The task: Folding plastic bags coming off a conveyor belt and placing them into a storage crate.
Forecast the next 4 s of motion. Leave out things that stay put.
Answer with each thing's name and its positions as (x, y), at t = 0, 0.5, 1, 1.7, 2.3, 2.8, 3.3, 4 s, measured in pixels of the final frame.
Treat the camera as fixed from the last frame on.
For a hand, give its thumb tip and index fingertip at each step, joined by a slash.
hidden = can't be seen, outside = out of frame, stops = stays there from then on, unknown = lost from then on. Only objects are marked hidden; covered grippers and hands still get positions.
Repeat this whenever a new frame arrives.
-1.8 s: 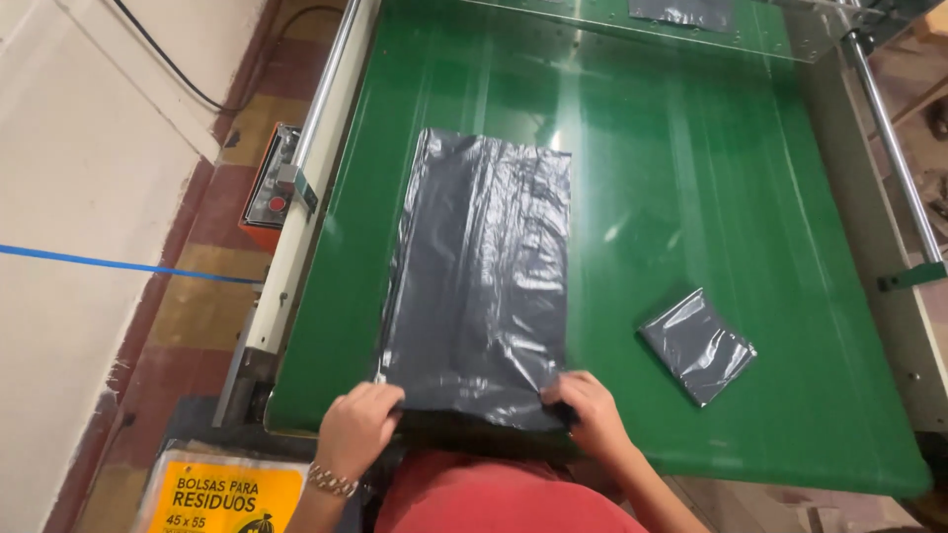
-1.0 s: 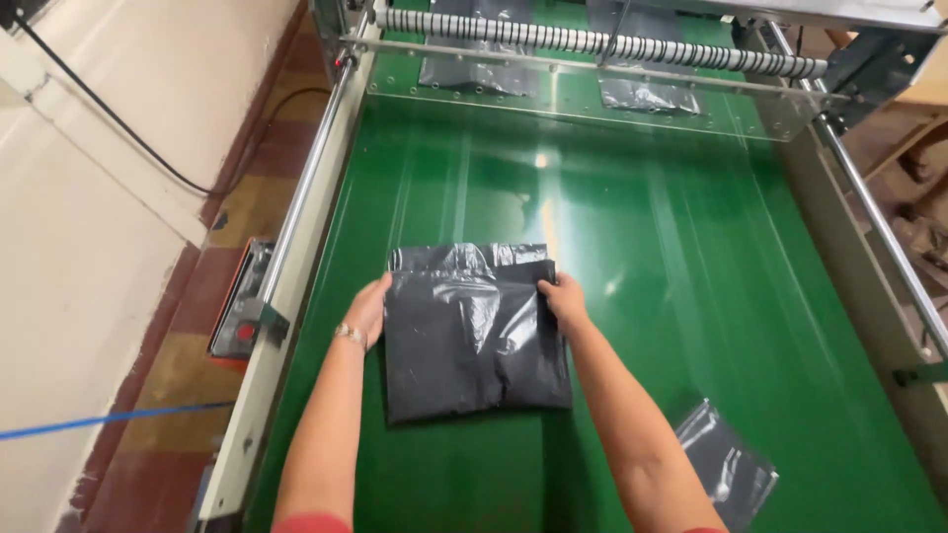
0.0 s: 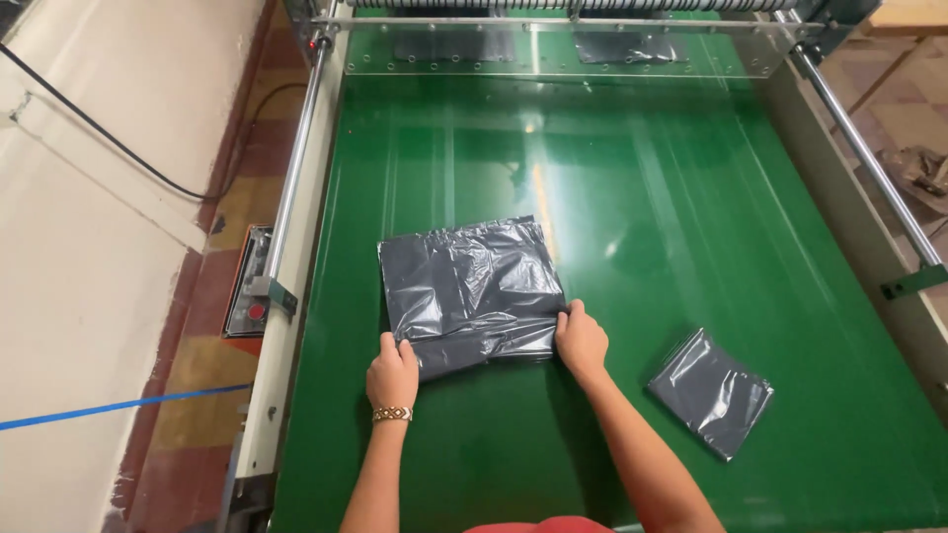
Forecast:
black plastic bag: (471, 296) (470, 308) (474, 319) (470, 348) (483, 368) (512, 367) (602, 387) (703, 383)
left hand: (404, 343)/(395, 339) (414, 360)/(382, 343) (493, 334)/(481, 308) (383, 325)/(394, 325) (457, 442)/(447, 436) (487, 348)/(463, 355) (588, 374)/(580, 366) (685, 355)/(672, 332)
right hand: (561, 315)/(568, 315) (554, 319)/(572, 316) (503, 258)/(509, 238) (544, 365)/(535, 361) (470, 451)/(456, 418) (527, 398)/(524, 391) (620, 402)/(630, 387) (732, 390)/(773, 373)

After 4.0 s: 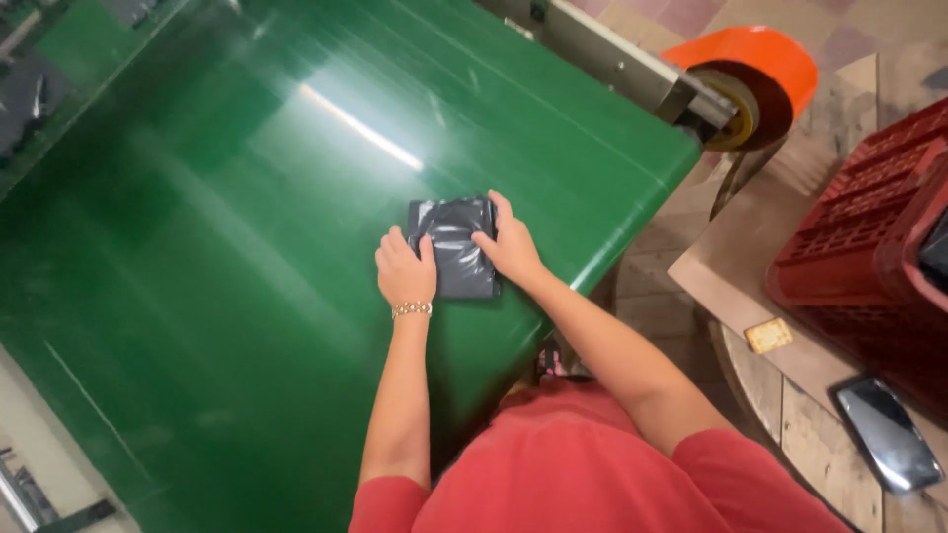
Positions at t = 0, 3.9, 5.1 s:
left hand: (426, 238)/(400, 231) (654, 469)/(652, 474) (391, 490)/(331, 476)

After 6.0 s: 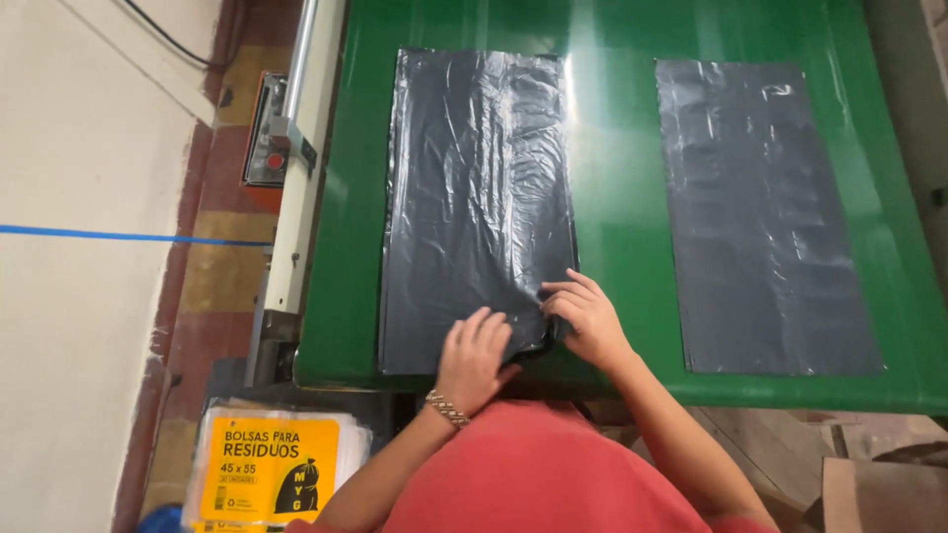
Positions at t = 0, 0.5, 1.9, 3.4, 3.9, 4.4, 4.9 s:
black plastic bag: (477, 210) (494, 243) (491, 196) (496, 231) (492, 234) (506, 250) (527, 256)
left hand: (515, 367)/(507, 329) (415, 386)/(421, 374) (428, 242)/(414, 211) (432, 228)/(414, 195) (475, 265)/(448, 213) (451, 311)/(440, 306) (487, 244)/(478, 241)
right hand: (550, 317)/(547, 321) (586, 373)/(577, 363) (580, 229)/(597, 199) (554, 261)/(554, 242) (529, 241)/(557, 197) (465, 319)/(460, 284) (542, 278)/(537, 271)

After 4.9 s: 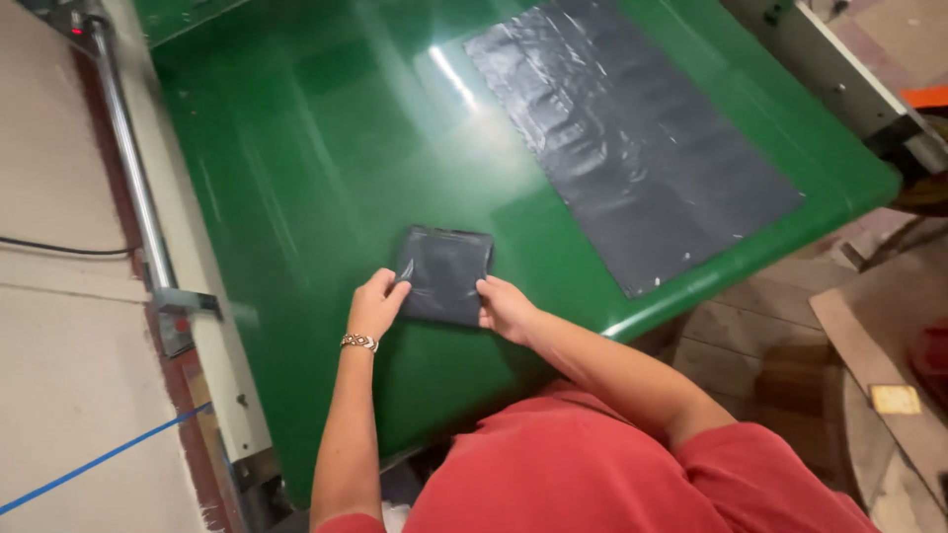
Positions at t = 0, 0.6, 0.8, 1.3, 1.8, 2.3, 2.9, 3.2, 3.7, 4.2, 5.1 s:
black plastic bag: (625, 141) (625, 141) (621, 136) (639, 116) (666, 173) (591, 183) (578, 169) (607, 193) (607, 205) (630, 200) (672, 192)
left hand: (406, 286)/(399, 286) (629, 283)/(618, 246) (686, 307)/(672, 251) (673, 278)/(655, 240) (612, 272)/(598, 274) (507, 145)/(496, 143) (584, 163)/(575, 157) (497, 174)/(543, 174) (542, 244)/(503, 224) (595, 271)/(584, 270) (627, 181)/(618, 179)
right hand: (473, 285)/(467, 282) (749, 193)/(801, 173) (745, 201)/(771, 198) (759, 146)/(765, 105) (826, 183)/(765, 177) (619, 101)/(630, 94) (609, 88)/(614, 80) (668, 145)/(668, 137) (700, 190)/(693, 184) (628, 256)/(609, 237) (677, 218)/(676, 218)

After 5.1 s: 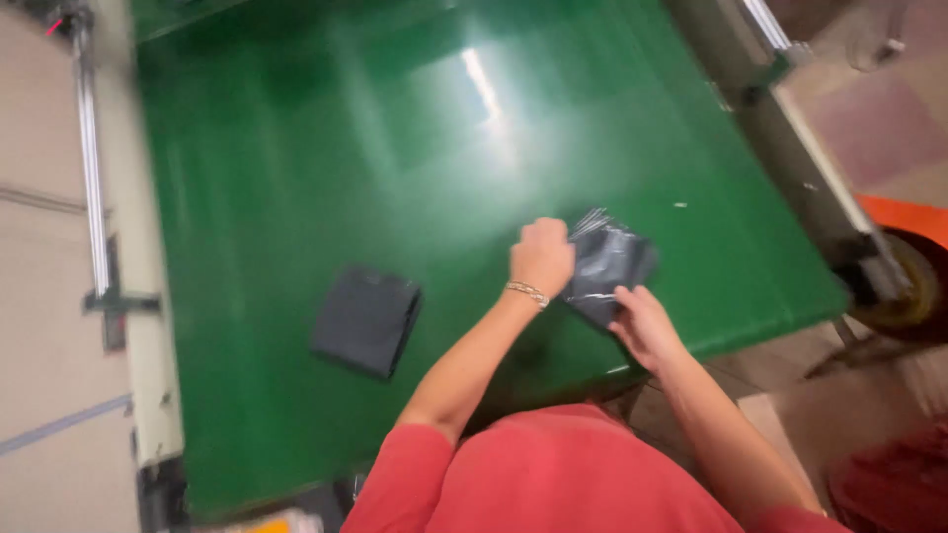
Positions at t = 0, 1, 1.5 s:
black plastic bag: (604, 269) (374, 312) (392, 364)
left hand: (565, 249)/(557, 245) (353, 300)/(329, 296) (372, 348)/(367, 335)
right hand: (615, 291)/(616, 290) (401, 329)/(411, 313) (399, 379)/(428, 321)

